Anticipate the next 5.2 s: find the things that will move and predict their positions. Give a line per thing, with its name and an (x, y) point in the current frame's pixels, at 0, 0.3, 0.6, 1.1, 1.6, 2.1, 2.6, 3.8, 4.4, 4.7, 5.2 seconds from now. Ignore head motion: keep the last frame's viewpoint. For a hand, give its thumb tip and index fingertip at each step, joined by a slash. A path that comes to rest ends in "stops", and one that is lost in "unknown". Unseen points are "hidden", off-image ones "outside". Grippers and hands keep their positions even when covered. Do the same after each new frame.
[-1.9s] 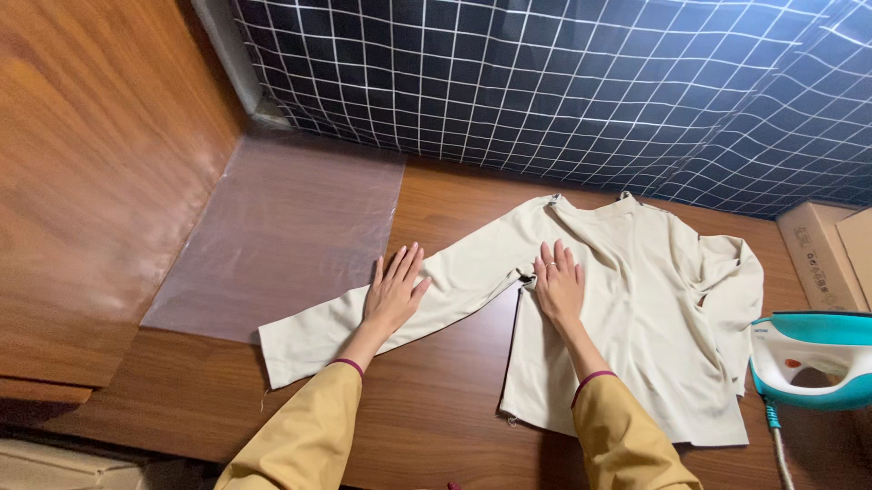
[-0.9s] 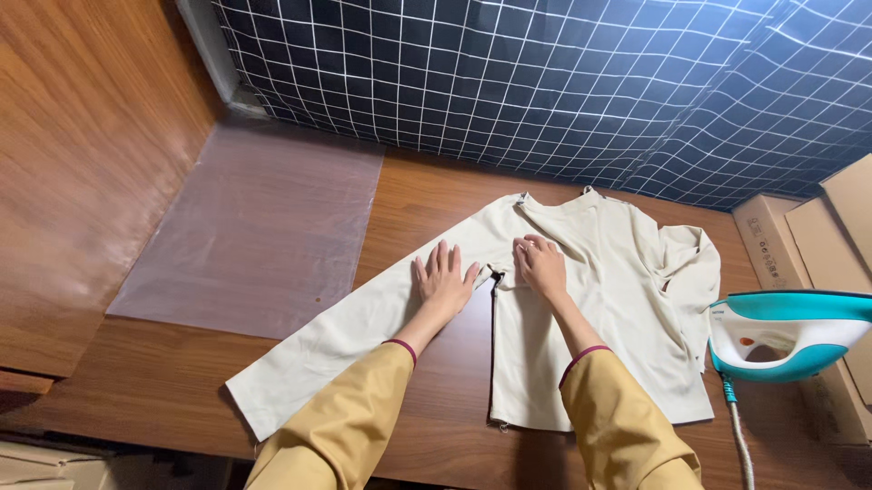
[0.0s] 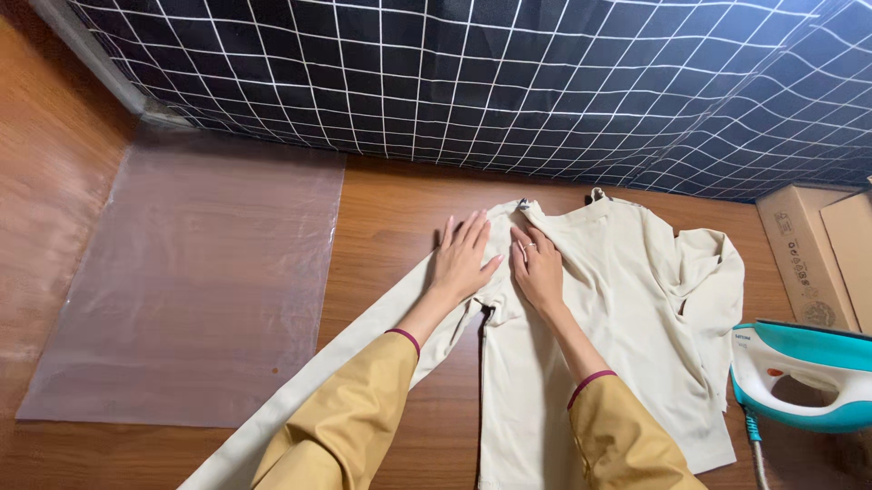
teal and white iron: (811, 377) (811, 377) (811, 377) (811, 377) (811, 377) (833, 374) (833, 347) (416, 303) (443, 275) (446, 261) (436, 284)
cream long-sleeved shirt: (589, 333) (588, 331) (588, 332) (592, 336) (577, 350) (590, 342) stops
left hand: (502, 257)/(489, 223) (511, 259)/(497, 220) (505, 244)/(499, 213) (477, 252)/(473, 227) (473, 310)/(474, 289) (506, 297)/(499, 284) (478, 308)/(471, 291) (369, 290)/(375, 277) (380, 300)/(385, 284) (378, 299)/(383, 284) (471, 281)/(451, 258)
right hand: (513, 247)/(512, 227) (513, 244)/(514, 219) (512, 244)/(515, 220) (511, 249)/(513, 224) (621, 332)/(633, 316) (816, 419)/outside (814, 397)/(842, 403) (437, 258)/(434, 270) (467, 212)/(453, 232) (473, 197)/(461, 217) (488, 241)/(448, 252)

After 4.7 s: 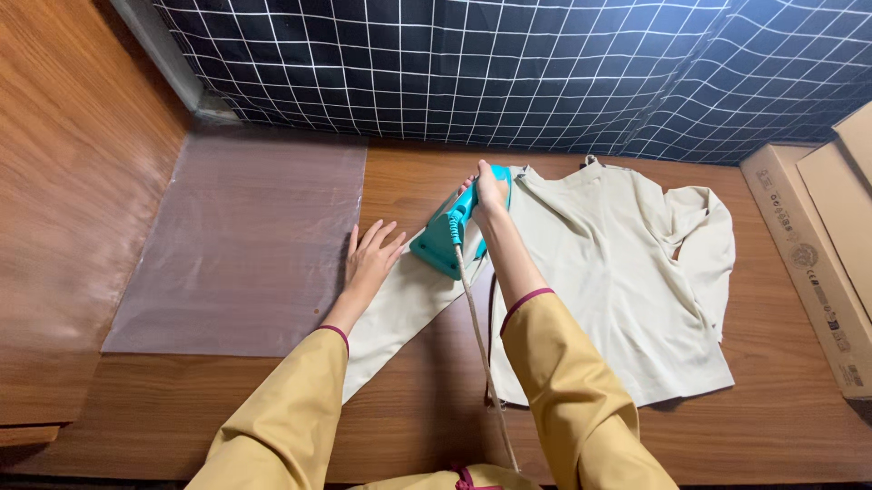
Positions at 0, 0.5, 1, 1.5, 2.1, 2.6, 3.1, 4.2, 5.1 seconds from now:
teal and white iron: (459, 225) (452, 229) (472, 230) (464, 237) (402, 264) (466, 250) (438, 262) (446, 258) (466, 250)
left hand: (402, 249)/(406, 237) (481, 206)/(464, 197) (493, 210)/(473, 208) (479, 217)/(459, 205) (419, 244)/(394, 227) (487, 234)/(460, 222) (448, 242)/(426, 229) (457, 240)/(435, 229) (482, 232)/(455, 223)
right hand: (480, 159)/(470, 177) (494, 171)/(461, 189) (512, 228)/(513, 209) (511, 227)/(512, 209) (509, 225)/(511, 210) (500, 240)/(501, 220) (508, 240)/(501, 220) (493, 231)/(491, 209) (507, 233)/(507, 215)

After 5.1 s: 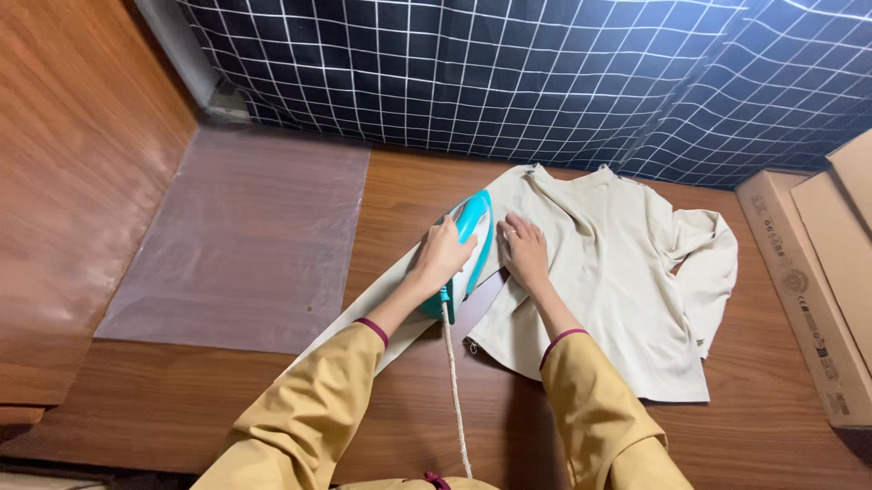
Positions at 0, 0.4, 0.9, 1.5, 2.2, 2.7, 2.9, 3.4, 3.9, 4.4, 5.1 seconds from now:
teal and white iron: (458, 255) (441, 260) (404, 282) (431, 277) (384, 320) (426, 292) (413, 301) (454, 260) (478, 232) (445, 225) (443, 231)
left hand: (473, 236)/(448, 226) (456, 242)/(433, 231) (418, 270)/(400, 264) (451, 265)/(429, 261) (395, 314)/(375, 308) (445, 278)/(423, 272) (428, 289)/(407, 284) (467, 253)/(451, 245) (366, 305)/(360, 310) (412, 359)/(405, 338) (432, 350)/(404, 290)
right hand: (501, 241)/(501, 223) (493, 246)/(500, 222) (493, 247)/(499, 224) (505, 248)/(502, 225) (505, 248)/(504, 225) (490, 258)/(495, 234) (492, 258)/(496, 234) (471, 220)/(463, 236) (486, 226)/(497, 237) (451, 226)/(462, 234) (449, 224)/(462, 235)

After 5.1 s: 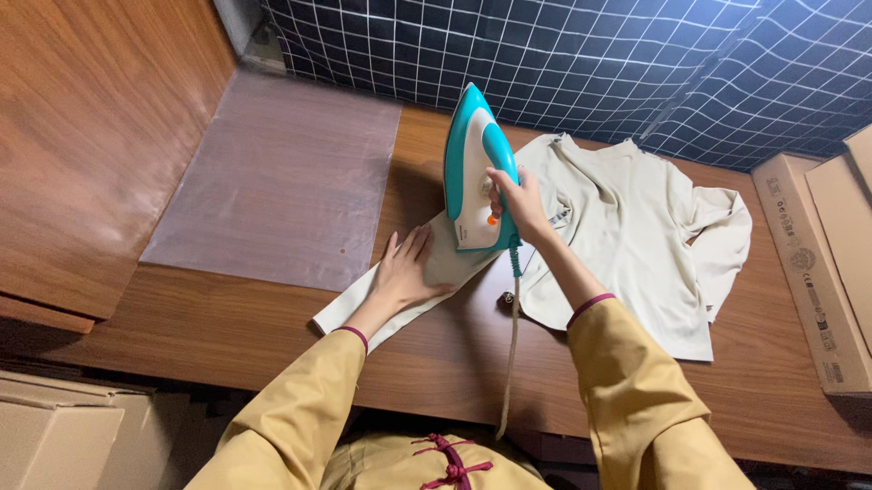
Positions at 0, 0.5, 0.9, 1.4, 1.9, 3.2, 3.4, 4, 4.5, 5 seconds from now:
teal and white iron: (480, 174) (465, 251) (496, 223) (443, 257) (487, 232) (400, 306) (392, 315) (437, 286) (384, 321) (442, 290)
left hand: (457, 291)/(433, 235) (403, 255)/(387, 228) (407, 250)/(389, 223) (374, 247)/(359, 228) (375, 245)/(358, 227) (320, 283)/(295, 264) (318, 284)/(293, 263) (315, 285)/(292, 266) (313, 311)/(295, 295) (312, 293)/(304, 282)
right hand: (487, 167)/(497, 179) (449, 209)/(462, 229) (490, 175)/(499, 196) (424, 214)/(438, 232) (475, 185)/(485, 205) (381, 270)/(402, 284) (368, 275)/(390, 289) (418, 244)/(432, 266) (366, 282)/(387, 299) (417, 241)/(434, 267)

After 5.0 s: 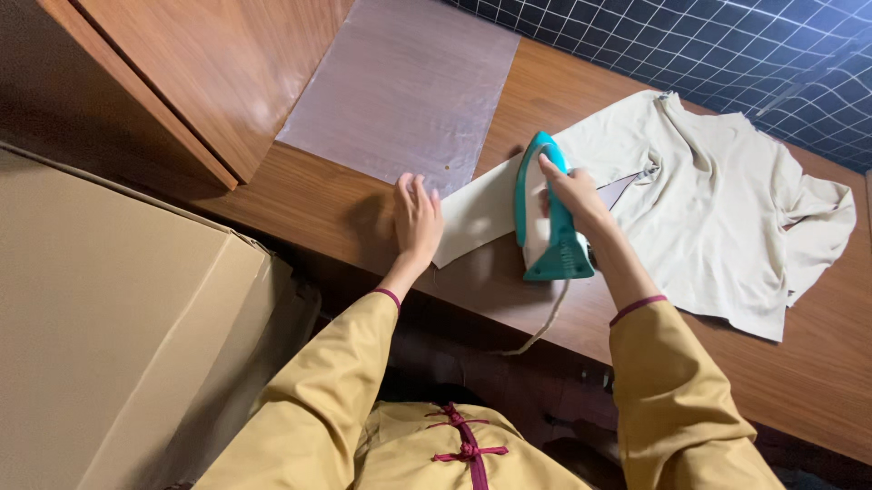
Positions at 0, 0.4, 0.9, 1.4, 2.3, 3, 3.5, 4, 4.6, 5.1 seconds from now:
teal and white iron: (549, 211) (461, 197) (441, 227) (389, 237) (433, 234) (440, 207) (462, 234) (441, 249) (473, 225) (459, 242)
left hand: (431, 190)/(423, 181) (505, 175)/(485, 180) (464, 197)/(442, 200) (427, 204)/(403, 205) (455, 200)/(428, 202) (475, 176)/(449, 184) (486, 198)/(463, 203) (458, 218)/(431, 214) (499, 187)/(480, 194) (480, 205)/(457, 210)
right hand: (537, 159)/(544, 189) (537, 130)/(517, 155) (506, 191)/(510, 167) (504, 192)/(511, 167) (509, 191)/(512, 166) (509, 191)/(512, 168) (510, 191)/(513, 168) (508, 194)/(514, 169) (511, 191)/(515, 168) (516, 187)/(516, 171)

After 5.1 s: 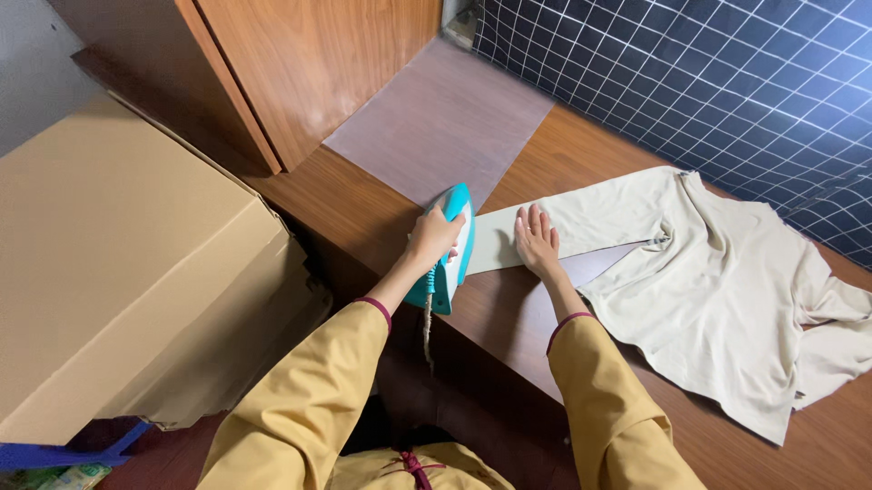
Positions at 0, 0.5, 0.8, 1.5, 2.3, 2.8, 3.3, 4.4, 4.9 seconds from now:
teal and white iron: (441, 248) (483, 214) (562, 236) (650, 208) (573, 220) (610, 204) (577, 219) (599, 210) (583, 215)
cream long-sleeved shirt: (707, 299) (707, 299) (707, 299) (712, 280) stops
left hand: (465, 217)/(449, 221) (523, 215)/(509, 221) (547, 204)/(525, 237) (560, 197)/(550, 188) (529, 193)/(533, 176) (546, 202)/(546, 188) (549, 197)/(555, 182) (530, 199)/(535, 192) (516, 205)/(517, 183)
right hand: (515, 220)/(522, 209) (520, 180)/(498, 192) (553, 226)/(567, 228) (665, 193)/(675, 215) (587, 175)/(583, 194) (624, 151)/(616, 177) (605, 175)/(594, 193) (613, 163)/(613, 184) (598, 167)/(599, 189)

